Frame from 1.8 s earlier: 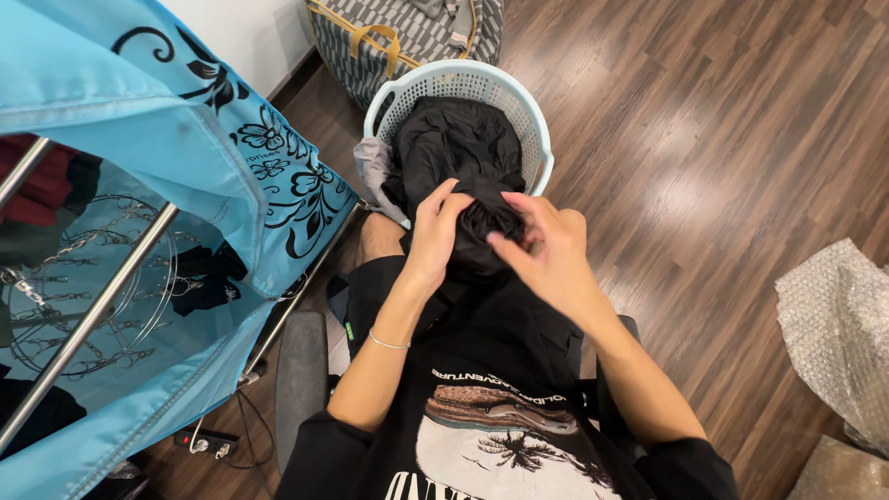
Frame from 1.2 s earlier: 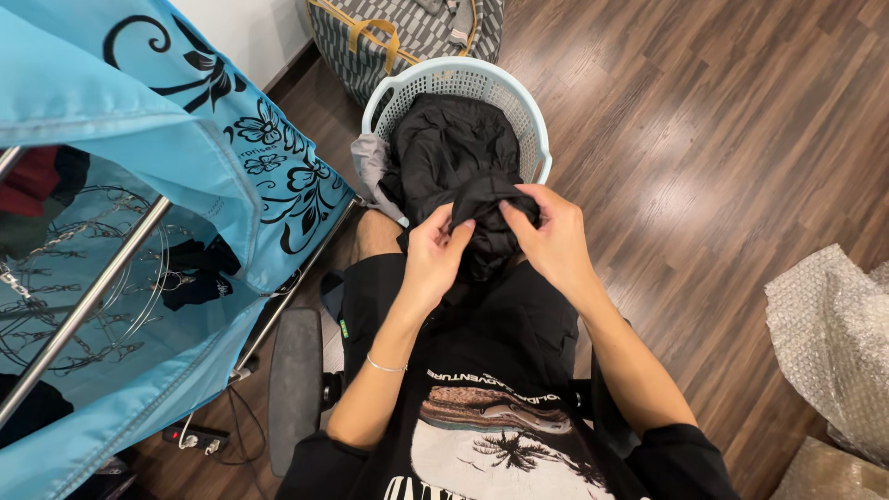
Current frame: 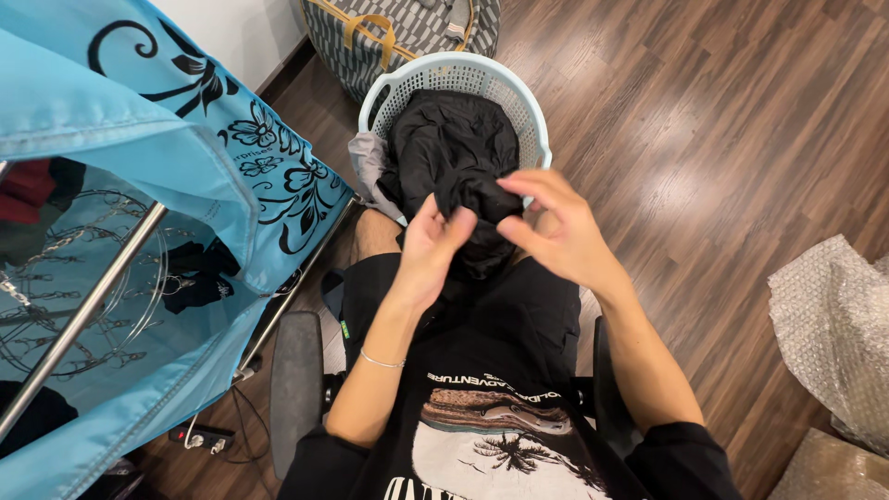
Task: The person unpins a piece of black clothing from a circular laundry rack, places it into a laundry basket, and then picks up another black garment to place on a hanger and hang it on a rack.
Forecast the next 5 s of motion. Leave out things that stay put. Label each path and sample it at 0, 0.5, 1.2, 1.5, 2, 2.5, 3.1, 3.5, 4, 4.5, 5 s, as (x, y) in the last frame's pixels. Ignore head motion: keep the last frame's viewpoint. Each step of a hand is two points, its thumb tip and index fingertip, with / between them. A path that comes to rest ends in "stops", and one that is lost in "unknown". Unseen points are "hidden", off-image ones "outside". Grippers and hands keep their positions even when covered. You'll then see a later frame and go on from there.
black zip jacket: (458, 178) (466, 181) (484, 186) (481, 190) (471, 190) (480, 194) (482, 197) (486, 201) (495, 203) (472, 171) (449, 185)
left hand: (467, 217)/(468, 186) (464, 210)/(469, 213) (461, 156)/(456, 135) (442, 152)/(451, 166) (447, 151)/(453, 150) (464, 164)/(459, 159) (468, 169)/(464, 164) (463, 162)/(448, 169) (486, 169)/(484, 127) (417, 129)/(405, 115) (270, 120)/(227, 129)
right hand: (512, 212)/(510, 177) (529, 182)/(511, 176) (539, 126)/(515, 140) (532, 130)/(531, 114) (486, 218)/(511, 170) (508, 207)/(533, 180) (507, 190)/(529, 161) (518, 182)/(536, 127) (515, 175)/(517, 113) (532, 138)/(556, 104) (521, 177)/(517, 176)

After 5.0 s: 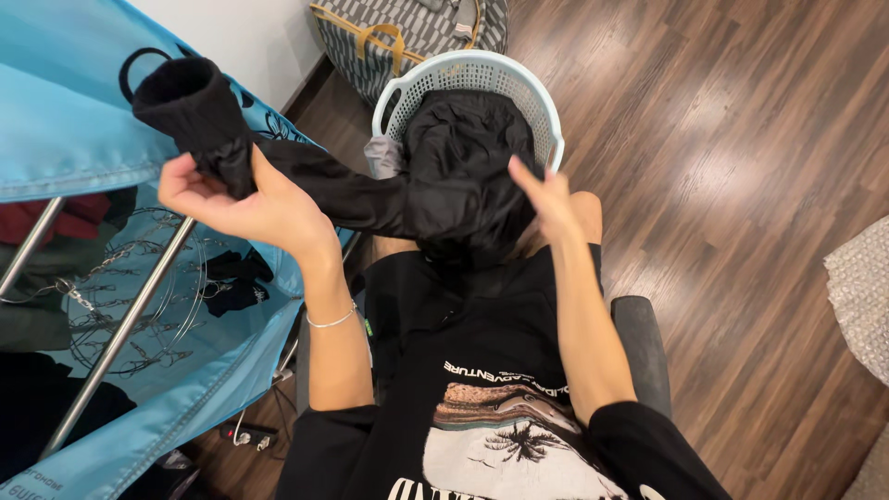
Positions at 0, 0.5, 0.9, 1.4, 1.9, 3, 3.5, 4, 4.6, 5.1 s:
black zip jacket: (438, 181) (453, 96) (412, 93) (334, 87) (431, 70) (387, 85) (362, 71) (350, 129) (439, 145) (426, 115)
left hand: (249, 139)/(209, 152) (431, 121)/(318, 44) outside outside (292, 49)/(269, 18) (193, 27)/outside (121, 1)/(112, 1) outside outside outside
right hand: (517, 164)/(514, 164) outside (451, 11)/outside outside outside outside outside outside outside outside

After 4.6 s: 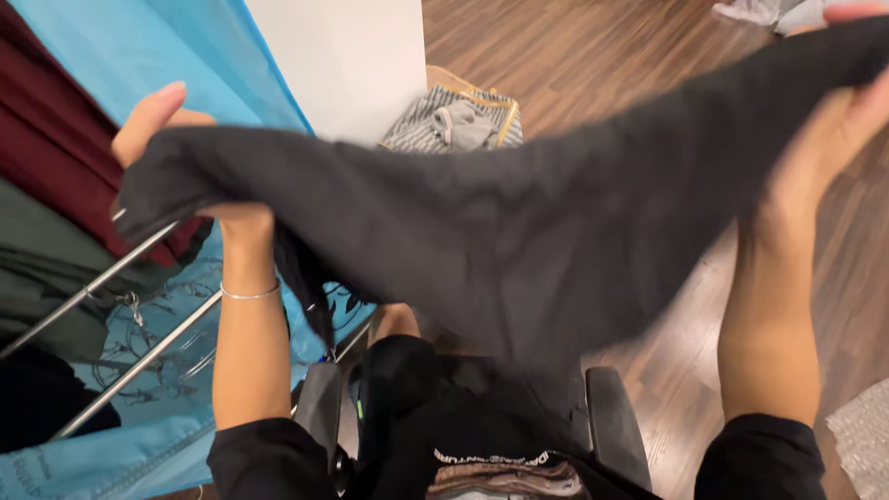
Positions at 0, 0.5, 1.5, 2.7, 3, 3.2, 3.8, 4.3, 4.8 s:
black zip jacket: (507, 222) (491, 210) (320, 349) outside outside outside outside outside outside
left hand: (263, 60)/(247, 50) (310, 20)/(289, 57) (264, 281)/(204, 228) outside outside outside outside outside outside
right hand: (817, 58)/(825, 29) (692, 33)/(680, 58) (264, 308)/(229, 196) outside outside outside outside outside outside

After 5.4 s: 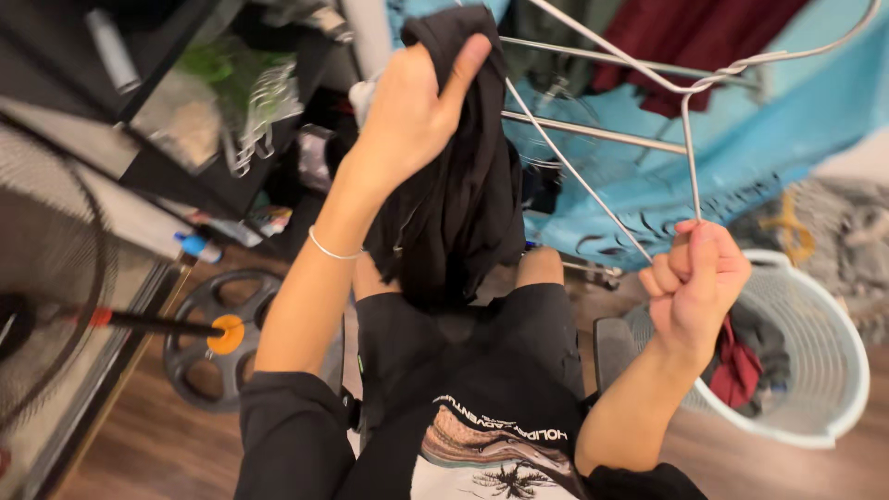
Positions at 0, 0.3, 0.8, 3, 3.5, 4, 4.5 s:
black zip jacket: (458, 174) (550, 149) (638, 188) (655, 174) (702, 177) (731, 240) (763, 209)
white wire hanger: (639, 104) (740, 220) (761, 278) outside (818, 49) (760, 152) (780, 132)
left hand: (484, 44)/(472, 37) outside/(578, 3) (742, 83)/(685, 81) (862, 22)/(827, 22) outside (680, 57)/(712, 52) (684, 50)/(730, 36)
right hand: (707, 232)/(682, 240) (845, 365)/(806, 369) (854, 432)/(820, 424) (631, 283)/(636, 295) outside outside outside

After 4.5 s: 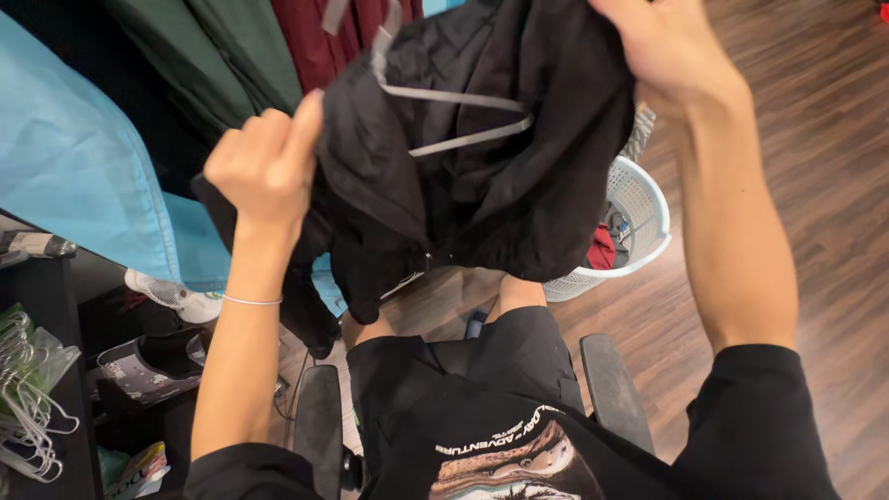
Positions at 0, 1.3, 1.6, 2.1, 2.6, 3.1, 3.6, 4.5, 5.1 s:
black zip jacket: (451, 160) (416, 164) (417, 170) (423, 164) (414, 185) (403, 169) (414, 185) (341, 201) (211, 73)
white wire hanger: (410, 111) (429, 56) (411, 89) (432, 72) (402, 69) (388, 67) (378, 58) (205, 6) hidden
left hand: (302, 113)/(314, 87) (332, 112)/(234, 77) (283, 33)/(269, 12) (343, 92)/(304, 74) (334, 98)/(278, 98) (281, 83)/(233, 84) (320, 179)/(273, 133) (330, 258)/(346, 216) (271, 152)/(268, 137)
right hand: outside (546, 45)/(562, 41) (524, 81)/(530, 77) (537, 58)/(542, 56) (446, 69)/(450, 34) (508, 50)/(513, 30) (503, 87)/(488, 110) (334, 82)/(296, 67) outside

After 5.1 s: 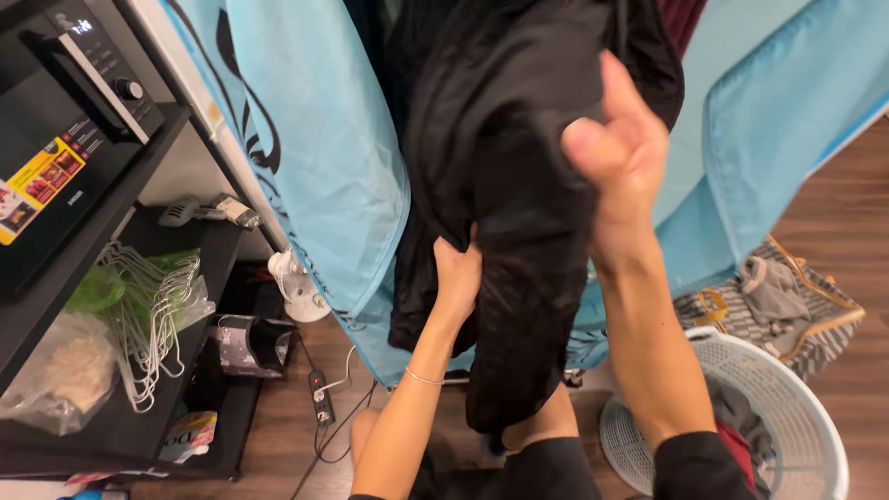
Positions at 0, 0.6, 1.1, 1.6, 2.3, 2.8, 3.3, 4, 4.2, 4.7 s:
black zip jacket: (507, 181) (458, 104) (454, 146) (401, 152) (399, 141) (383, 151) (349, 163) (376, 137) (406, 142) (401, 175)
left hand: (481, 231)/(482, 216) (446, 202)/(439, 172) (398, 199)/(389, 177) (384, 208)/(374, 191) (389, 229)/(377, 214) (360, 237)/(339, 230) (362, 234)/(337, 229) (441, 250)/(381, 215) (421, 248)/(412, 223) (393, 249)/(368, 235)
right hand: (583, 131)/(561, 55) outside unknown

